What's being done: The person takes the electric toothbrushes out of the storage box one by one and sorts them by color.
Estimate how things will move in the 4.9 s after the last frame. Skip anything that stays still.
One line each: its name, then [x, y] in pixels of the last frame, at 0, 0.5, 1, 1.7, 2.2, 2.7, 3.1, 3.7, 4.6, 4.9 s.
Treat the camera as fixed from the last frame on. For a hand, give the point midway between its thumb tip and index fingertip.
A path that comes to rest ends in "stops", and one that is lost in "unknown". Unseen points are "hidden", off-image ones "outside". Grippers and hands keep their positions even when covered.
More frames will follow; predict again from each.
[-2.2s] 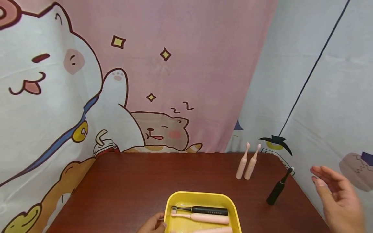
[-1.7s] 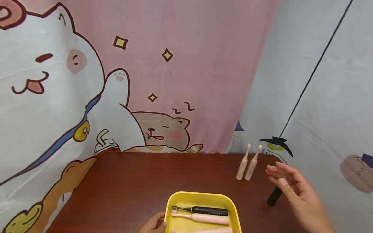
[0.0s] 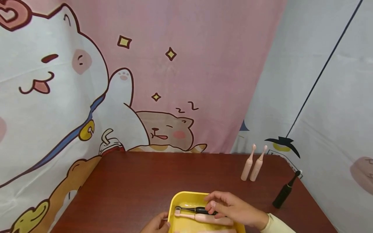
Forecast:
pink electric toothbrush: [216, 232] [216, 232] hidden hidden hidden hidden hidden hidden [221, 203] [223, 183]
right hand: [213, 203] [209, 214] [209, 219] [208, 228] [206, 232] outside outside outside [221, 201] [224, 180]

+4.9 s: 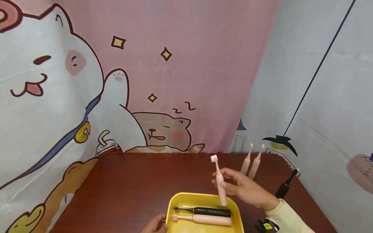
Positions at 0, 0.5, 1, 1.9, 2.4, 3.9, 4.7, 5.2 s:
pink electric toothbrush: [220, 183] [226, 170] [230, 165] [234, 164] stops
right hand: [221, 180] [229, 167] [233, 162] [239, 161] [240, 162] [246, 158] [239, 165] [219, 179]

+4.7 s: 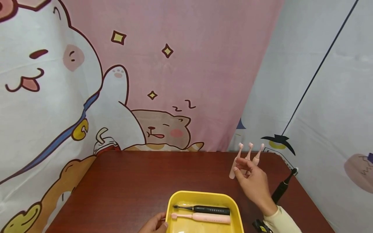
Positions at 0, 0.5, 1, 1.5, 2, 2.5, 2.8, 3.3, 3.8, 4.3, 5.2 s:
pink electric toothbrush: [203, 217] [203, 217] [203, 217] [203, 217] [203, 217] [202, 227] [203, 232] hidden hidden hidden [210, 219]
black electric toothbrush: [204, 209] [204, 209] [204, 209] [204, 209] [204, 209] [201, 215] [198, 217] [192, 211] stops
right hand: [239, 164] [219, 178] [205, 189] [201, 199] [201, 204] [199, 213] [197, 221] [194, 230] outside outside [206, 216]

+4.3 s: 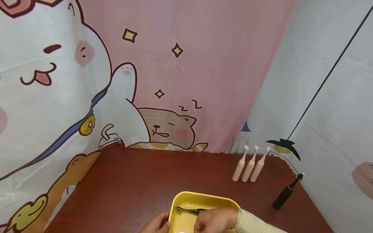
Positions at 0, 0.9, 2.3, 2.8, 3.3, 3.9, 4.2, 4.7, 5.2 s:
pink electric toothbrush: hidden [213, 220] [228, 169] [227, 164] [229, 163] stops
right hand: outside [210, 217] [234, 160] stops

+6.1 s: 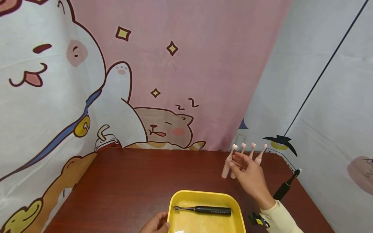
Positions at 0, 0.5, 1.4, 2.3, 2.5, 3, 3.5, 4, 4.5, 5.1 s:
black electric toothbrush: [205, 210] [205, 210] [204, 210] [206, 218] [207, 222] [211, 230] hidden hidden hidden [206, 223]
right hand: [236, 158] [222, 171] [203, 202] [203, 209] [203, 214] [202, 226] [199, 232] outside outside [203, 222]

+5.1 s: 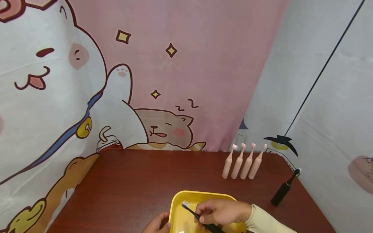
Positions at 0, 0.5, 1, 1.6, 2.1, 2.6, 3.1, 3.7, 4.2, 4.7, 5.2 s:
black electric toothbrush: [206, 223] [217, 207] [232, 193] [258, 187] [267, 189] [267, 190] [267, 190] [267, 189] [268, 187] [269, 186] [271, 186]
right hand: [203, 222] [214, 197] [234, 183] [261, 178] [271, 180] [271, 181] [271, 181] [270, 179] [273, 178] [276, 178] [279, 180]

